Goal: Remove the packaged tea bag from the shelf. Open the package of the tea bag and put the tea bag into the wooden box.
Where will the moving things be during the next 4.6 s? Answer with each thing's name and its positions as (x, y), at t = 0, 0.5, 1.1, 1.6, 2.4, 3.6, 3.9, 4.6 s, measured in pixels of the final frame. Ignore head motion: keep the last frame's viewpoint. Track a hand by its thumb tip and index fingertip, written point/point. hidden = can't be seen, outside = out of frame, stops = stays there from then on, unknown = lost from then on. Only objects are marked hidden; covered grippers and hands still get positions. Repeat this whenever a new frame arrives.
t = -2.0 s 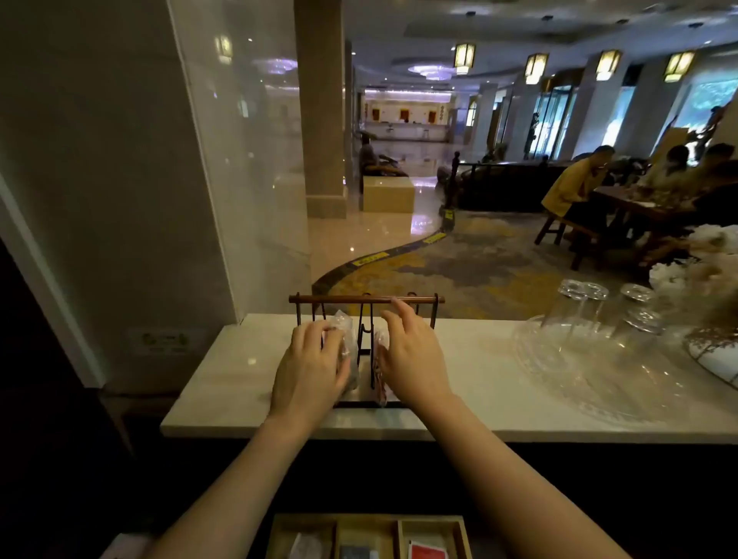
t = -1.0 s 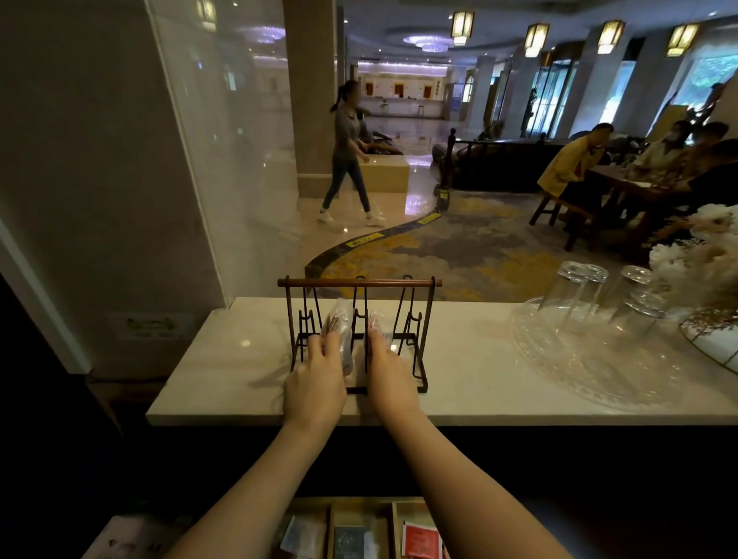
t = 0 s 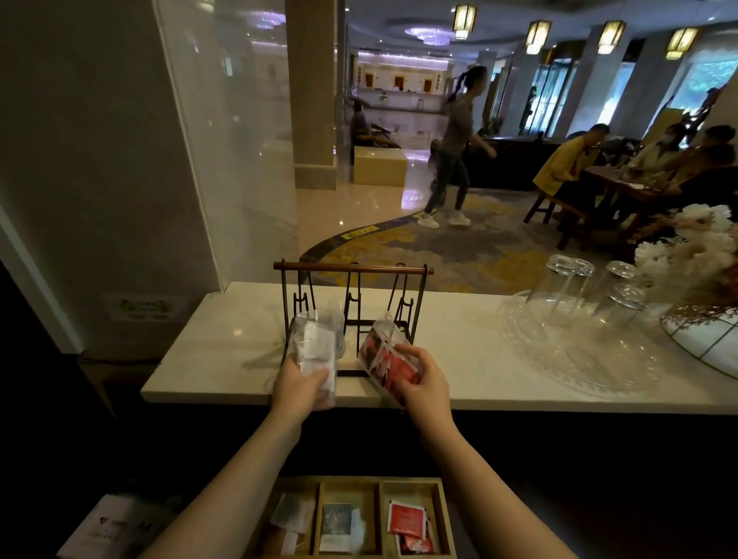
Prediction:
clear zip bag of brown and white tea bags: (314, 353) (320, 427) (269, 415) (255, 412) (261, 402) outside outside outside
clear zip bag of red tea bags: (387, 357) (367, 384) (272, 453) (272, 441) (285, 431) outside outside outside
clear zip bag of gray-green tea bags: (333, 323) (333, 323) (333, 323) (325, 341) (339, 354) outside outside outside
left hand: (326, 369)/(315, 354) (306, 400)/(337, 412) (306, 413)/(329, 414) (271, 402)/(307, 416) (294, 401)/(309, 405) outside outside outside
right hand: (391, 371)/(392, 347) (380, 387)/(389, 363) (328, 472)/(292, 448) (329, 347)/(329, 329) (336, 372)/(350, 358) (341, 547)/(337, 552) outside outside

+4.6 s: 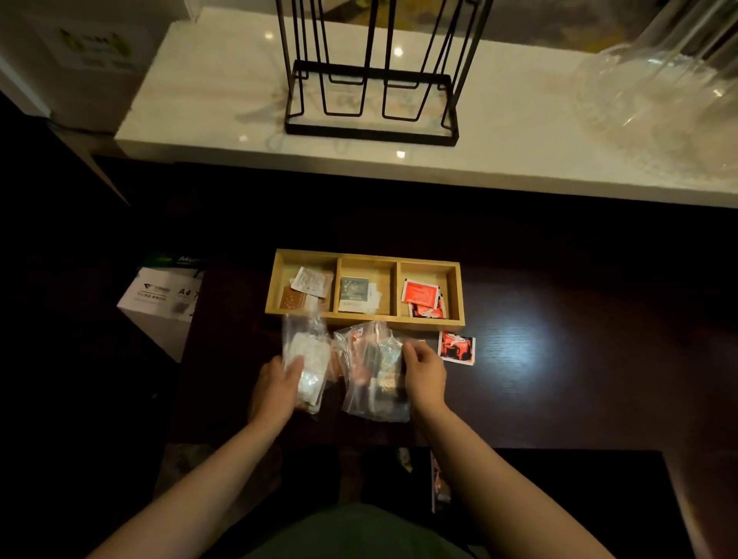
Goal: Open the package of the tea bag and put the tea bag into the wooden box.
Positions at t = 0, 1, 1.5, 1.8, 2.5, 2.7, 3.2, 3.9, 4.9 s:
clear zip bag of brown and white tea bags: (307, 361) (337, 381) stops
clear zip bag of red tea bags: (359, 363) (395, 386) stops
clear zip bag of gray-green tea bags: (382, 375) (412, 366) (415, 336) (399, 343) (393, 381) (393, 383) (399, 387) (403, 383) (398, 366)
left hand: (301, 355)/(294, 362) (401, 349)/(397, 345) (451, 390)/(456, 370) (431, 361)/(431, 339) (396, 358)/(399, 361) (389, 371)/(386, 372) (397, 356)/(397, 364) (388, 345)/(387, 354) (392, 321)/(392, 328)
right hand: (405, 344)/(396, 348) (440, 333)/(427, 341) (446, 328)/(421, 330) (420, 331)/(404, 339) (385, 342)/(390, 343) (377, 354)/(379, 356) (389, 350)/(385, 350) (398, 348)/(394, 350) (402, 328)/(400, 324)

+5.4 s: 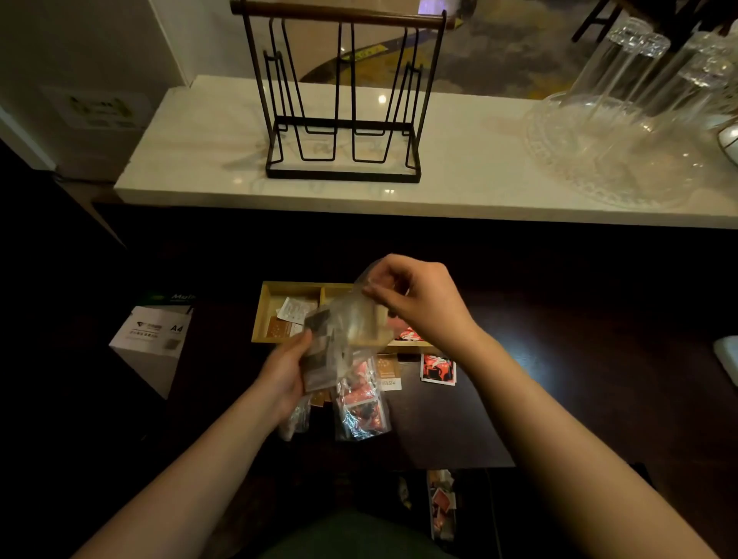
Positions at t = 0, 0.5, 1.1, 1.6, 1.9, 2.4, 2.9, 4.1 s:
clear zip bag of gray-green tea bags: (341, 334) (300, 313) (298, 292) (304, 280) (310, 279) (319, 282) (342, 281) (483, 331)
left hand: (312, 332)/(329, 337) (240, 286)/(249, 311) (247, 247)/(254, 264) (266, 228)/(270, 244) (271, 229)/(271, 246) (280, 238)/(278, 252) (287, 245)/(288, 249) (353, 385)/(329, 365)
right hand: (362, 289)/(368, 286) (363, 283)/(363, 283) (360, 287)/(357, 282) (362, 290)/(358, 281) (365, 289)/(362, 279) (369, 296)/(367, 286) (401, 289)/(398, 279) (467, 356)/(479, 341)

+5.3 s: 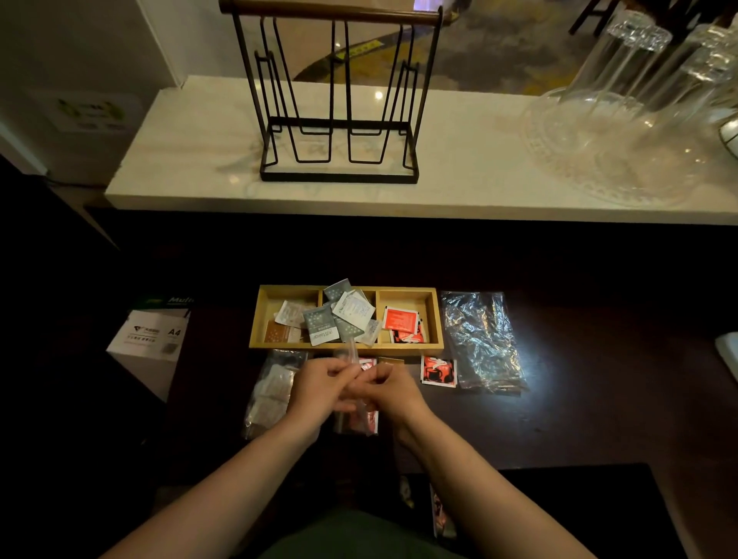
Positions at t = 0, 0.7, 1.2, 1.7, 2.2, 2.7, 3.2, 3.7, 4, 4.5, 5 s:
clear zip bag of red tea bags: (360, 398) (358, 398) (370, 383) (371, 379) (364, 381) (354, 379) (358, 333) (349, 310) (355, 300) (369, 291) (386, 281)
left hand: (358, 364)/(361, 367) (358, 357)/(362, 365) (345, 352)/(352, 362) (330, 355)/(344, 349) (351, 341)/(357, 340) (313, 343)/(320, 357) (318, 345)/(329, 345) (287, 288)/(291, 307) (302, 271)/(301, 286) (330, 250)/(327, 264) (357, 243)/(350, 255)
right hand: (347, 388)/(355, 387) (354, 373)/(348, 372) (386, 353)/(378, 352) (393, 344)/(398, 342) (365, 371)/(368, 334) (347, 341)/(346, 327) (383, 287)/(380, 279) (410, 288)/(411, 287) (416, 295)/(416, 290) (425, 294)/(423, 291) (431, 298)/(430, 296)

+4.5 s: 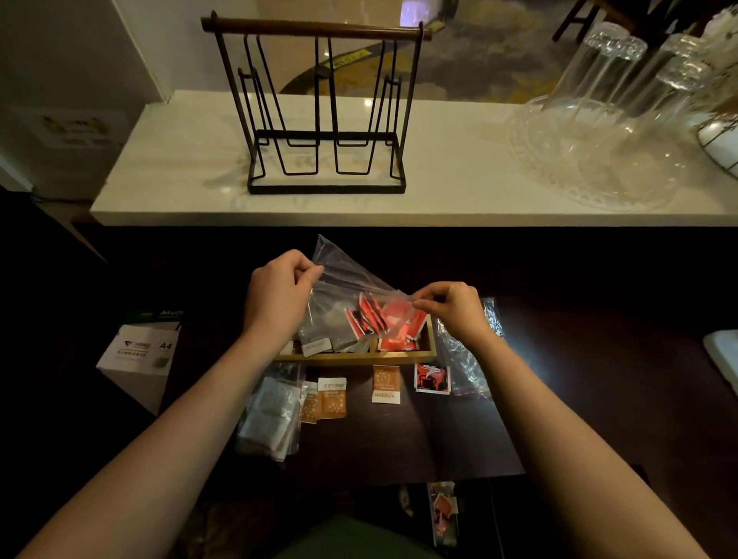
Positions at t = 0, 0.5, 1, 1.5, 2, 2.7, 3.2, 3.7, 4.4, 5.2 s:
clear zip bag of brown and white tea bags: (271, 414) (271, 414) (271, 414) (271, 414) (271, 414) (271, 414) (280, 411) (275, 422) (296, 420) (330, 425)
clear zip bag of red tea bags: (357, 302) (376, 292) (384, 286) (385, 285) (383, 278) (438, 296) (473, 343) (465, 337) (461, 349) (461, 349)
left hand: (319, 262)/(316, 276) (345, 254)/(338, 267) (363, 245)/(356, 257) (360, 242)/(353, 253) (321, 239)/(329, 236) (309, 298)/(311, 297) (281, 397)/(241, 380) (292, 413)/(279, 406) (314, 398)/(308, 412) (344, 379)/(343, 383)
right hand: (415, 302)/(413, 299) (422, 306)/(420, 304) (425, 303)/(426, 301) (429, 302)/(428, 299) (437, 293)/(434, 279) (499, 309)/(498, 313) (503, 377)/(498, 371) (467, 359)/(467, 347) (333, 393)/(324, 409) (332, 395)/(343, 401)

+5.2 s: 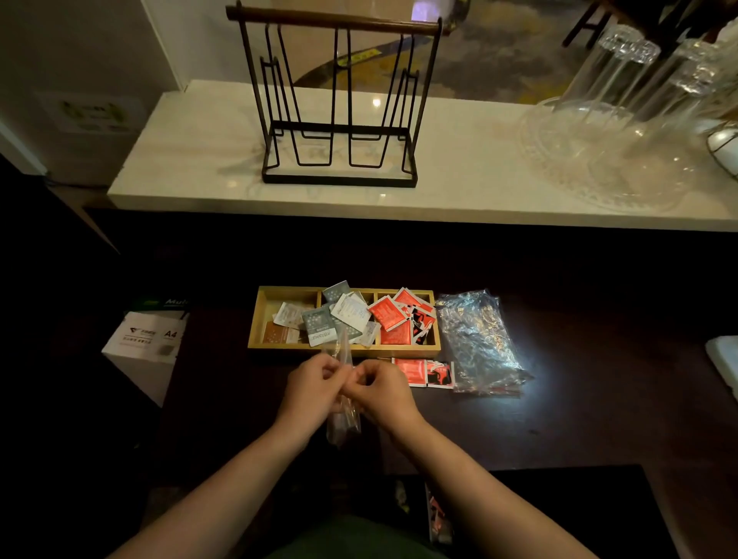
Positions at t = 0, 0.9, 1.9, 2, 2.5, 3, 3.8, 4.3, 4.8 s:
clear zip bag of brown and white tea bags: (343, 403) (343, 404) (347, 383) (348, 383) (356, 378) (344, 392) (288, 327) (235, 318) (223, 304)
left hand: (350, 367)/(350, 371) (347, 369)/(356, 375) (344, 352)/(352, 370) (344, 354)/(351, 367) (320, 350)/(315, 368) (335, 350)/(331, 366) (253, 337)/(270, 340) (176, 311)/(194, 330) (160, 269)/(166, 294)
right hand: (339, 382)/(349, 388) (347, 370)/(348, 378) (354, 359)/(351, 362) (354, 358)/(350, 358) (395, 338)/(392, 339) (327, 364)/(330, 326) (314, 281)/(297, 270) (301, 279)/(306, 278) (301, 294)/(299, 292)

